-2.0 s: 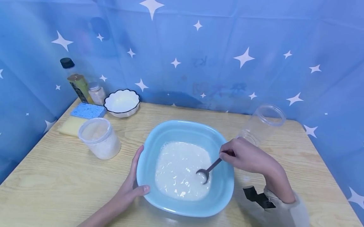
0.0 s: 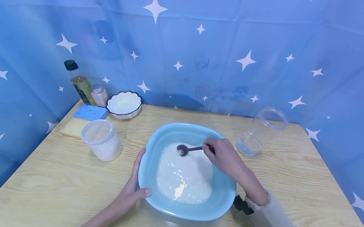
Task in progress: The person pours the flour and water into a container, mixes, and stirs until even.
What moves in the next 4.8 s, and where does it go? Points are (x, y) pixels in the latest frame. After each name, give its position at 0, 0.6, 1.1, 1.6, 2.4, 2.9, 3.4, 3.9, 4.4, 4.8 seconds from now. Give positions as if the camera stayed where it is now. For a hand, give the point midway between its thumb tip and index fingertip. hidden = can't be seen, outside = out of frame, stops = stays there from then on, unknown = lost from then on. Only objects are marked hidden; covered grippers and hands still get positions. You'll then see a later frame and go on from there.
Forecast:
dark brown long-handled spoon: (194, 149) (217, 175) (187, 175) (216, 169) (213, 156) (213, 159) (210, 165) (195, 162) (206, 175) (206, 160)
right hand: (210, 148) (232, 171) (206, 169) (231, 165) (224, 156) (225, 158) (222, 161) (211, 160) (220, 170) (221, 157)

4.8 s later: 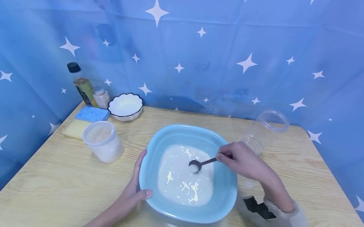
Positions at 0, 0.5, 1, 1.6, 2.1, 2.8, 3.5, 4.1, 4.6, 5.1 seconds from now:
dark brown long-handled spoon: (207, 162) (204, 163) (203, 160) (196, 167) (214, 150) (213, 150) (213, 158) (213, 165) (216, 163) (216, 168)
right hand: (222, 159) (220, 160) (219, 159) (211, 168) (232, 152) (228, 151) (231, 156) (230, 161) stops

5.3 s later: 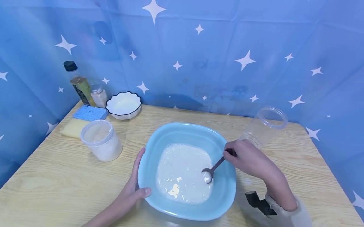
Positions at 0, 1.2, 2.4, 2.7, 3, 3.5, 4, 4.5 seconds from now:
dark brown long-handled spoon: (216, 166) (208, 142) (206, 151) (213, 151) (214, 158) (213, 159) (217, 157) (215, 152)
right hand: (231, 157) (221, 141) (219, 151) (226, 151) (227, 155) (226, 156) (229, 154) (223, 153)

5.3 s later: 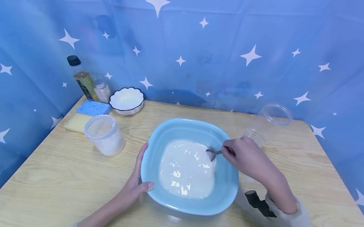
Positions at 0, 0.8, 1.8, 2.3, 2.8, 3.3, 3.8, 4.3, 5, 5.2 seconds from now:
dark brown long-handled spoon: (219, 152) (205, 156) (217, 161) (219, 166) (212, 181) (219, 176) (220, 155) (212, 142) (207, 155) (200, 145)
right hand: (231, 153) (219, 157) (229, 160) (232, 162) (228, 178) (238, 171) (235, 154) (226, 143) (220, 152) (216, 144)

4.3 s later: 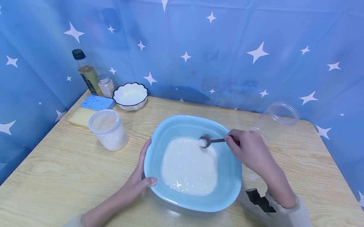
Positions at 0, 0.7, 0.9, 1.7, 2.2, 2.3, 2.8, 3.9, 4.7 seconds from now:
dark brown long-handled spoon: (217, 141) (211, 153) (204, 143) (189, 148) (206, 149) (210, 148) (198, 157) (192, 166) (191, 166)
right hand: (231, 142) (224, 150) (221, 143) (202, 146) (219, 147) (222, 146) (213, 154) (208, 163) (208, 167)

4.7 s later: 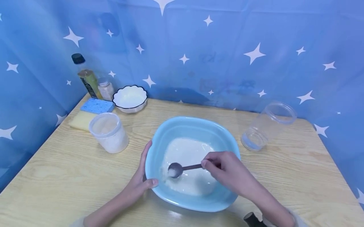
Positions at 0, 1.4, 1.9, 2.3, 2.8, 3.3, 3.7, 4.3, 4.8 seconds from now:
dark brown long-handled spoon: (191, 167) (220, 168) (223, 173) (203, 172) (188, 173) (192, 180) (198, 171) (188, 179) (202, 165)
right hand: (207, 168) (237, 171) (238, 171) (220, 171) (207, 174) (208, 180) (212, 172) (203, 180) (215, 171)

